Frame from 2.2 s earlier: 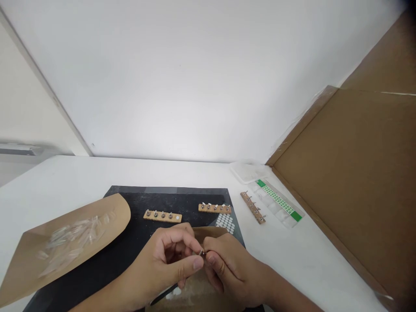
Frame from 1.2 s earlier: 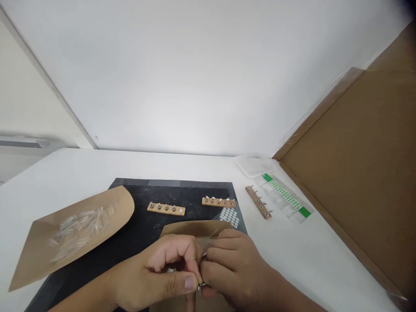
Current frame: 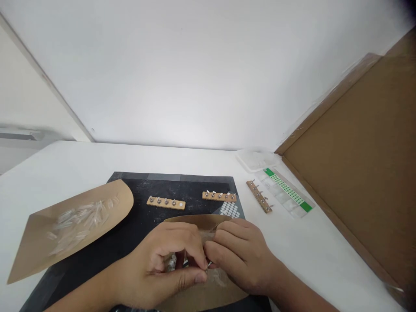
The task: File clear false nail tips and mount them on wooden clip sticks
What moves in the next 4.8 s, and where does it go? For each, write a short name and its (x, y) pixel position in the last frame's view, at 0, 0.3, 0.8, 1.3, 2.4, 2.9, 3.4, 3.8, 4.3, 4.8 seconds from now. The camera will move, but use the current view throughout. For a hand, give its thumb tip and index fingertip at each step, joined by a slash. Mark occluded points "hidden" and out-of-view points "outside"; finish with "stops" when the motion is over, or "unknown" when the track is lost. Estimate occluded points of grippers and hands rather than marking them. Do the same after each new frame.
small metal nail tip stand: (209, 264) (205, 261) (203, 251) (202, 247) (202, 243) (197, 254) (211, 240) (215, 234) (218, 233) (247, 215)
left hand: (207, 276)/(205, 279) (198, 268)/(196, 279) (202, 243)/(195, 258) (198, 238)/(200, 247) (194, 228)/(196, 237) (185, 210)/(184, 216) (190, 222)/(194, 225) (198, 229)/(194, 235) (196, 227)/(198, 226) (198, 238)/(201, 233)
right hand: (213, 252)/(207, 255) (210, 249)/(207, 254) (210, 245)/(205, 246) (211, 245)/(207, 250) (207, 241)/(206, 250) (204, 248)/(201, 252) (213, 239)/(209, 243) (216, 236)/(210, 237) (219, 235)/(211, 236) (249, 212)/(246, 228)

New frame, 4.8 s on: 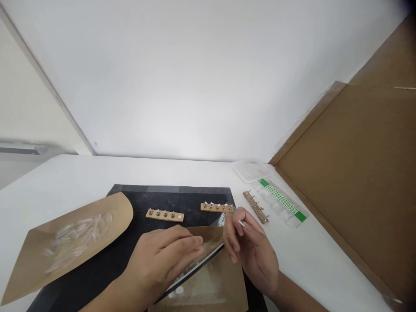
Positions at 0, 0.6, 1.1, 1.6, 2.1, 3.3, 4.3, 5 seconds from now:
small metal nail tip stand: (241, 224) (232, 230) (223, 231) (230, 232) (248, 215) (228, 235) (222, 237) (226, 234)
left hand: (196, 248)/(200, 243) (201, 260)/(203, 255) (187, 265)/(196, 264) (201, 250)/(201, 257) (198, 246)/(195, 248) (189, 236)/(196, 233) (194, 241)/(188, 248) (196, 246)/(189, 252)
right hand: (243, 220)/(241, 237) (204, 254)/(225, 243) (203, 254)/(218, 245) (213, 247)/(225, 245) (231, 224)/(244, 231) (211, 254)/(222, 248) (214, 251)/(216, 245) (214, 247)/(221, 244)

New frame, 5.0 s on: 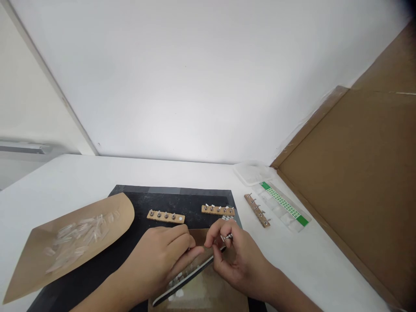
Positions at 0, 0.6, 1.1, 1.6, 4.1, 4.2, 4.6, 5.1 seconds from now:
small metal nail tip stand: (228, 237) (221, 243) (210, 258) hidden (204, 246) stops
left hand: (198, 248)/(191, 255) (198, 256)/(208, 240) (202, 260)/(209, 251) (200, 260)/(211, 254) (192, 250)/(198, 247) (188, 244)/(195, 243) (186, 233)/(193, 230) (192, 248)/(205, 237)
right hand: (215, 250)/(223, 247) (215, 259)/(213, 252) (214, 262)/(206, 269) (210, 254)/(200, 260) (205, 251)/(201, 259) (205, 253)/(200, 258) (204, 252)/(198, 255) (205, 252)/(199, 259)

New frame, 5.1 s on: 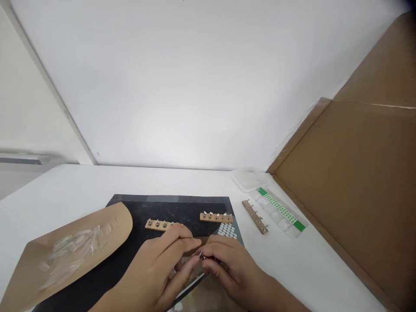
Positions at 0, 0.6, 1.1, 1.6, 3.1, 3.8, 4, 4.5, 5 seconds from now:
small metal nail tip stand: (202, 255) (202, 259) (189, 234) hidden hidden hidden hidden (179, 224) (178, 225)
left hand: (190, 256)/(202, 245) (199, 264)/(207, 258) (181, 238)/(192, 231) (175, 220)/(179, 218) (180, 223)/(182, 222) (179, 225)/(181, 223) stops
right hand: (203, 261)/(197, 269) (203, 262)/(194, 268) (204, 264)/(195, 240) (209, 257)/(200, 234) (206, 262)/(196, 239) (206, 262)/(196, 236) (205, 262)/(196, 236) (213, 262)/(195, 256) (212, 270)/(193, 265)

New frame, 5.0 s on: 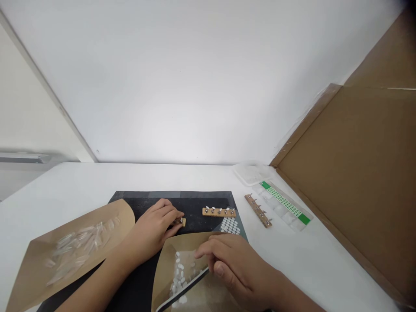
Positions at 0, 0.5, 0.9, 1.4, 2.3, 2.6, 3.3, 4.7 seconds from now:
small metal nail tip stand: hidden hidden hidden hidden (174, 216) (176, 207) (209, 256) (214, 263)
left hand: (182, 222)/(184, 219) (180, 221)/(182, 217) (176, 219)/(179, 219) (176, 218)/(177, 221) (172, 215)/(174, 219) (174, 209)/(174, 211) (205, 255)/(204, 257) (210, 268)/(210, 286)
right hand: (215, 266)/(196, 260) (220, 273)/(196, 263) (221, 277)/(198, 263) (214, 270)/(197, 258) (212, 269)/(198, 257) (211, 263)/(199, 254) (210, 264)/(205, 258) (217, 269)/(213, 273)

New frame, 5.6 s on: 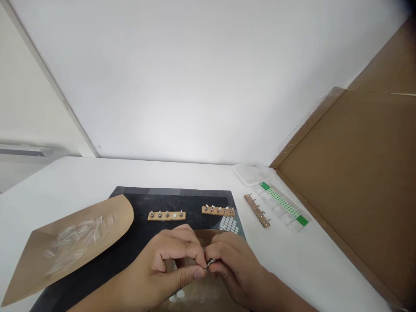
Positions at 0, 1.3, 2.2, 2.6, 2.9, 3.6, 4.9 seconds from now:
small metal nail tip stand: (210, 263) (205, 261) (202, 258) (202, 258) (205, 257) (209, 256) (212, 245)
left hand: (205, 268)/(204, 283) (206, 253)/(197, 267) (196, 252)/(197, 259) (198, 249)/(197, 260) (194, 240)/(197, 254) (194, 240)/(194, 247) (197, 259)/(206, 265)
right hand: (215, 271)/(209, 271) (214, 259)/(207, 260) (216, 249)/(206, 254) (215, 250)/(205, 255) (216, 248)/(206, 254) (219, 247)/(208, 252) (217, 244)/(210, 240)

